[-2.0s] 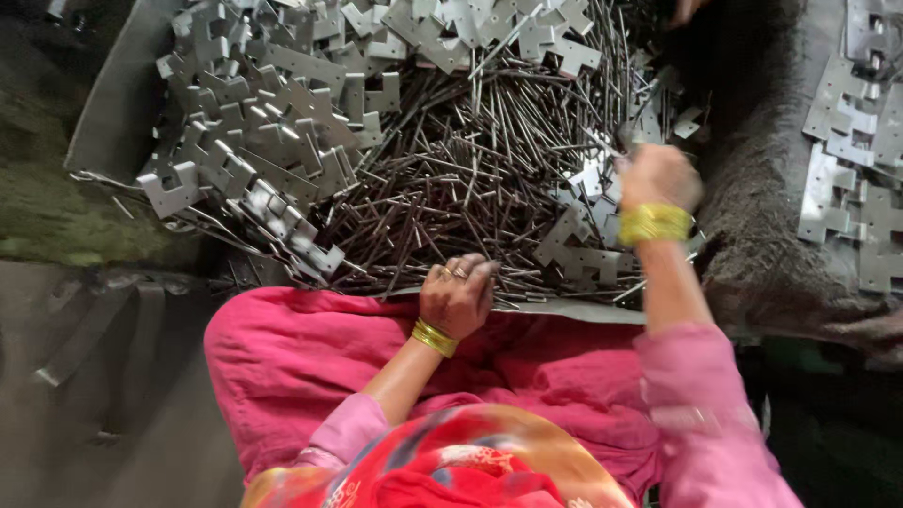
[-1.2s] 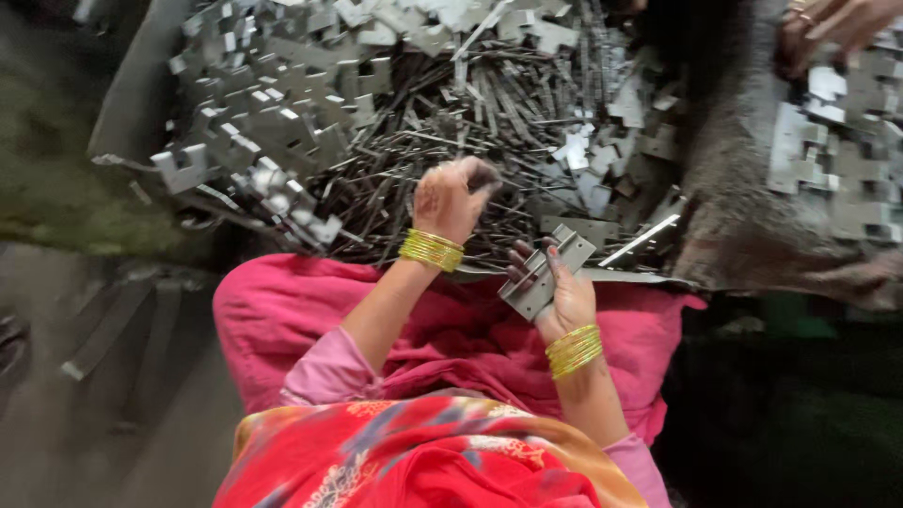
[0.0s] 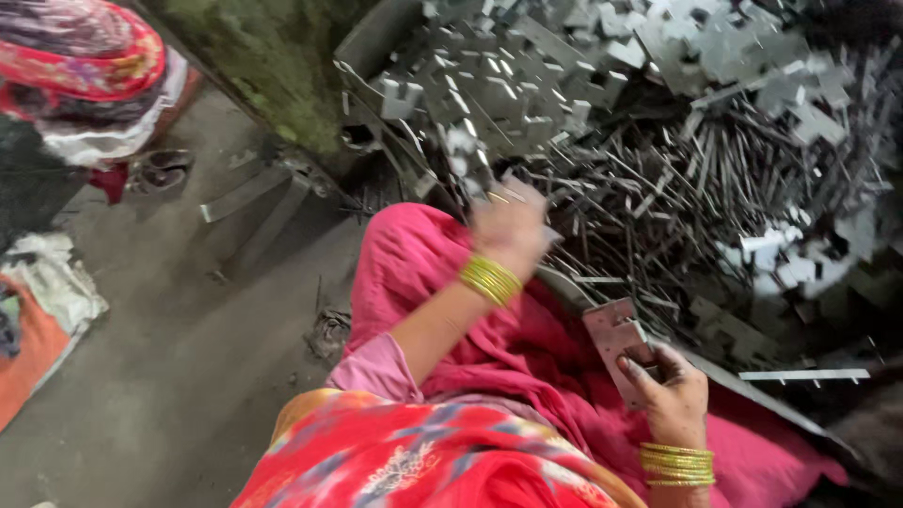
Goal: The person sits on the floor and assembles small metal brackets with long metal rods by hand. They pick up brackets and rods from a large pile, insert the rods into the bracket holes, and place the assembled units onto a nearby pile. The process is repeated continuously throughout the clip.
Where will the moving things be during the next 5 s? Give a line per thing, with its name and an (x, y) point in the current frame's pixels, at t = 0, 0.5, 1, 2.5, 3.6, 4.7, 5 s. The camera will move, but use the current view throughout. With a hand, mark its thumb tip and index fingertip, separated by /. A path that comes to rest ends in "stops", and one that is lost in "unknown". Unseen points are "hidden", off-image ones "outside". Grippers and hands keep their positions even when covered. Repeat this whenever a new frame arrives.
notched metal hinge leaf: (629, 346) (733, 380) outside outside outside hidden hidden
notched metal hinge leaf: (612, 353) (697, 371) (896, 392) outside outside hidden hidden
notched metal hinge leaf: hidden (525, 146) (715, 281) (766, 231) (771, 415) (614, 342) (787, 366)
notched metal hinge leaf: hidden hidden hidden hidden (751, 287) (598, 344) (759, 360)
thin metal rod: hidden hidden hidden (769, 216) (742, 402) hidden hidden
left hand: (560, 243)/(533, 218) (515, 156)/(508, 135) (646, 280)/(665, 263) (646, 288)/(647, 276) (703, 283)/(708, 261) (592, 291)/(590, 273) (507, 199)/(493, 194)
right hand: (618, 359)/(625, 347) (706, 386)/(720, 377) outside (751, 240)/(750, 244) (764, 395)/(765, 376) (619, 359)/(621, 334) (760, 373)/(783, 363)

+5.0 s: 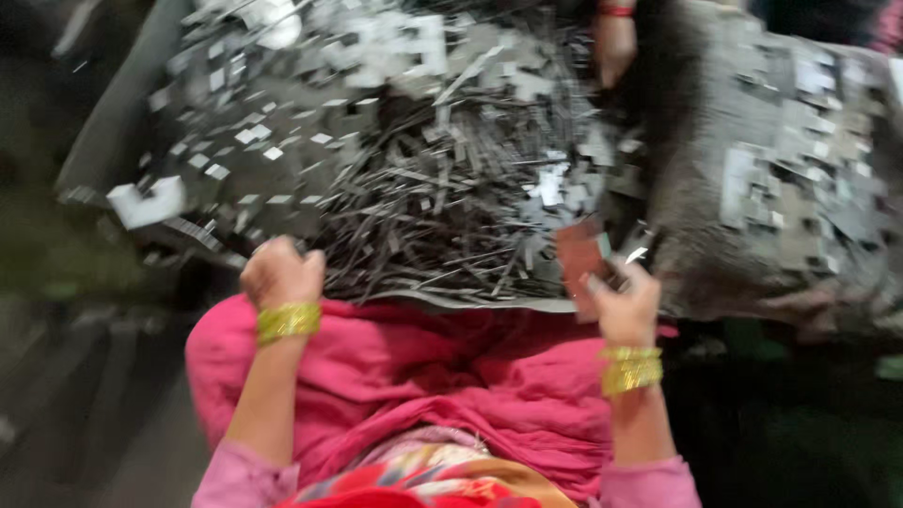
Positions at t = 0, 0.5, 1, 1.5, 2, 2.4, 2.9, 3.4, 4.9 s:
notched metal hinge leaf: (593, 265) (748, 123) (760, 129) (760, 129) (760, 129) hidden hidden hidden hidden
notched metal hinge leaf: (576, 271) (731, 121) (742, 125) (742, 125) (742, 125) hidden hidden hidden hidden
notched metal hinge leaf: hidden (397, 212) (520, 263) (550, 172) (650, 358) (567, 297) (525, 281) (608, 275) hidden
notched metal hinge leaf: hidden hidden hidden hidden (585, 195) (524, 228) (510, 311) (593, 283) hidden
thin metal rod: hidden hidden hidden hidden (633, 356) (552, 293) (513, 277) hidden hidden
notched metal hinge leaf: hidden hidden (420, 258) (431, 266) (431, 266) (431, 266) (431, 266) (445, 274) (600, 164)
left hand: (314, 252)/(299, 254) (382, 228)/(379, 222) (487, 273)/(481, 262) (468, 286)/(466, 282) (588, 217)/(583, 219) (505, 238)/(504, 226) (496, 303)/(501, 292) (430, 259)/(420, 247) (483, 258)/(483, 253)
right hand: (588, 277)/(598, 260) (713, 131)/(744, 129) (555, 218)/(534, 207) (562, 174)/(560, 176) (660, 328)/(653, 314) (569, 274)/(558, 260) (530, 278)/(538, 250) (607, 292)/(612, 279) (584, 186)/(580, 183)

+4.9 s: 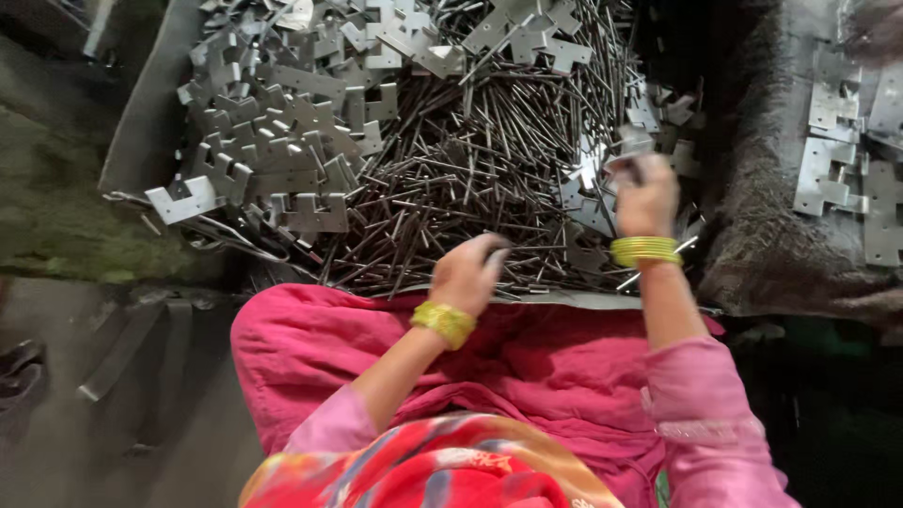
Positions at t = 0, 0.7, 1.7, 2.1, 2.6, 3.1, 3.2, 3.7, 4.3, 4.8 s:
notched metal hinge leaf: (632, 152) (657, 349) (540, 297) (518, 323) (816, 127) (838, 100) stops
notched metal hinge leaf: hidden (598, 189) (515, 337) (505, 336) (784, 129) (812, 95) stops
thin metal rod: (621, 164) (630, 335) (537, 281) hidden hidden hidden hidden hidden hidden hidden
notched metal hinge leaf: hidden hidden hidden (391, 219) (486, 240) (525, 257) (536, 281) (647, 154) (837, 333) (547, 348)
notched metal hinge leaf: hidden hidden hidden hidden hidden hidden hidden hidden (592, 170) (480, 273)
thin metal rod: hidden hidden hidden hidden hidden hidden hidden hidden (809, 323) (534, 344)
left hand: (503, 253)/(504, 247) (585, 227)/(584, 230) (531, 313)/(526, 301) (395, 228)/(389, 227) (448, 255)/(455, 246) (488, 287)/(495, 274) (498, 295)/(504, 284) (472, 294)/(475, 285) (598, 201)/(601, 193) (470, 271)/(476, 254)
right hand: (619, 173)/(615, 170) (646, 327)/(641, 308) (548, 277)/(553, 249) (540, 330)/(542, 310) (775, 140)/(831, 139) (601, 220)/(578, 213) (564, 242)/(536, 229) (631, 158)/(645, 161) (875, 299)/(849, 295) (559, 320)/(549, 308)

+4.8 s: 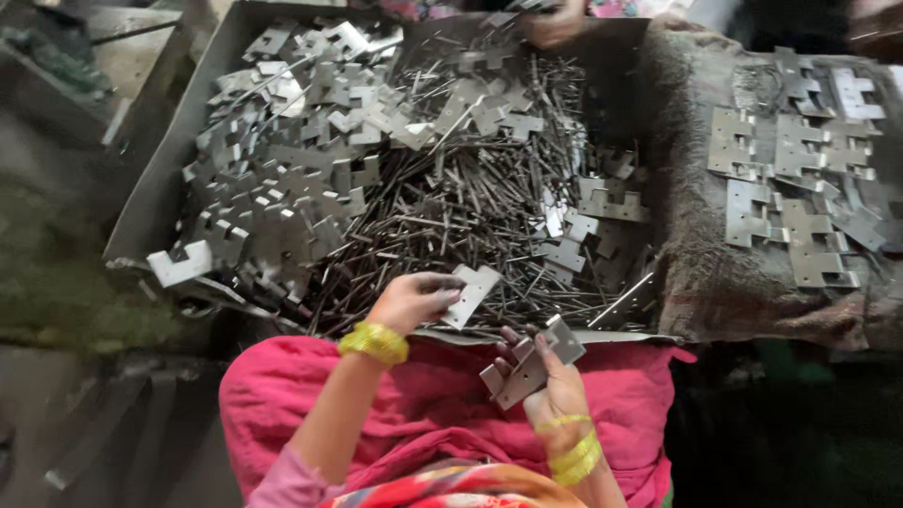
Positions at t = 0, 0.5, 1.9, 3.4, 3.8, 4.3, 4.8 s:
notched metal hinge leaf: (535, 364) (531, 303) (540, 284) hidden hidden hidden hidden
notched metal hinge leaf: (470, 295) (449, 242) (526, 290) hidden hidden hidden hidden
thin metal rod: (522, 361) (527, 297) hidden hidden hidden hidden hidden
notched metal hinge leaf: hidden hidden hidden (537, 207) (690, 341) (601, 367) (574, 313)
thin metal rod: hidden hidden hidden hidden (676, 332) (589, 363) hidden
left hand: (460, 293)/(466, 279) (444, 241)/(443, 230) (365, 220)/(342, 221) (478, 307)/(481, 301) (595, 254)/(590, 248) (551, 233)/(556, 228) (528, 343)/(523, 318)
right hand: (544, 337)/(534, 327) (535, 279)/(530, 272) (549, 298)/(554, 286) (542, 209)/(545, 213) (706, 316)/(686, 302) (606, 344)/(594, 329) (573, 304)/(563, 288)

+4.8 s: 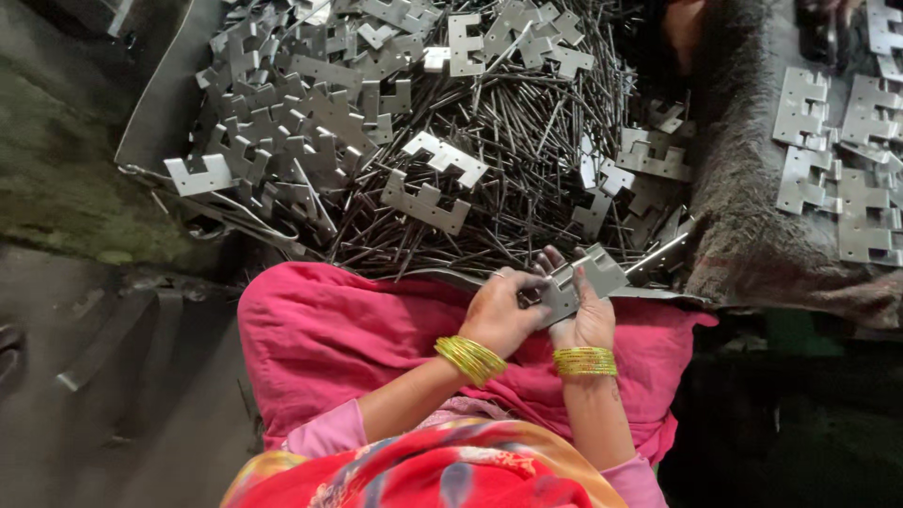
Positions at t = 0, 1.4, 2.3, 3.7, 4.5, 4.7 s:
notched metal hinge leaf: (590, 277) (601, 267) (619, 265) hidden hidden hidden
notched metal hinge leaf: (562, 299) (580, 273) (598, 271) hidden hidden hidden
notched metal hinge leaf: (446, 157) (429, 174) (466, 227) (475, 209) (558, 110) (688, 253)
thin metal rod: hidden hidden hidden hidden (560, 104) (698, 232)
left hand: (542, 304)/(538, 278) (451, 200)/(435, 187) (443, 253)/(442, 228) (447, 248)/(450, 224) (478, 253)/(478, 240) (565, 243)/(560, 239)
right hand: (591, 267)/(580, 251) (593, 285)/(602, 262) (611, 280)/(615, 262) (558, 206)/(547, 202) (550, 114)/(553, 119) (714, 227)/(693, 216)

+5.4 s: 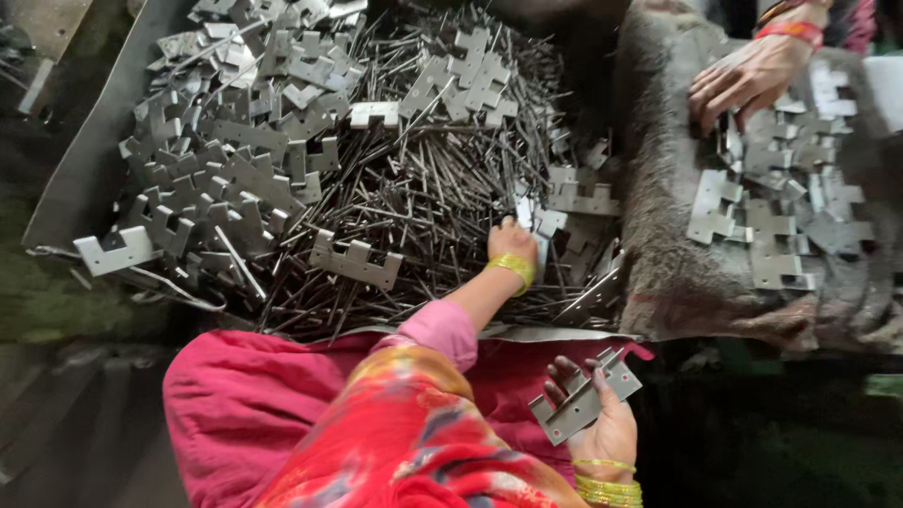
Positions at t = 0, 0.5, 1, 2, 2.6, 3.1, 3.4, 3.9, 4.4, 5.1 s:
notched metal hinge leaf: (587, 401) (577, 411) (498, 339) (472, 304) (446, 327) (493, 307) (503, 309) (711, 122) (673, 145) hidden
notched metal hinge leaf: (533, 233) (450, 229) (292, 238) (449, 338) (437, 339) (481, 318) (485, 314) (686, 123) (655, 145) hidden
thin metal rod: (584, 388) (578, 390) (509, 320) (473, 288) hidden hidden hidden hidden hidden hidden
notched metal hinge leaf: hidden hidden hidden hidden hidden (277, 183) (340, 194) (402, 246) (397, 256) (496, 196)
left hand: (528, 248)/(525, 245) (439, 234)/(439, 221) (309, 234)/(301, 231) (470, 308)/(451, 286) (394, 258)/(396, 247) (305, 197)/(273, 167) (355, 223)/(356, 218) (393, 290)/(393, 258) (386, 285)/(395, 256) (399, 287)/(386, 257)
right hand: (603, 375)/(591, 365) (596, 379)/(584, 366) (525, 308)/(510, 296) (487, 291)/(485, 277) (475, 327)/(476, 308) (506, 313)/(511, 297) (508, 310)/(514, 296) (693, 136)/(727, 134) (478, 253)/(489, 223) (486, 179)/(485, 181)

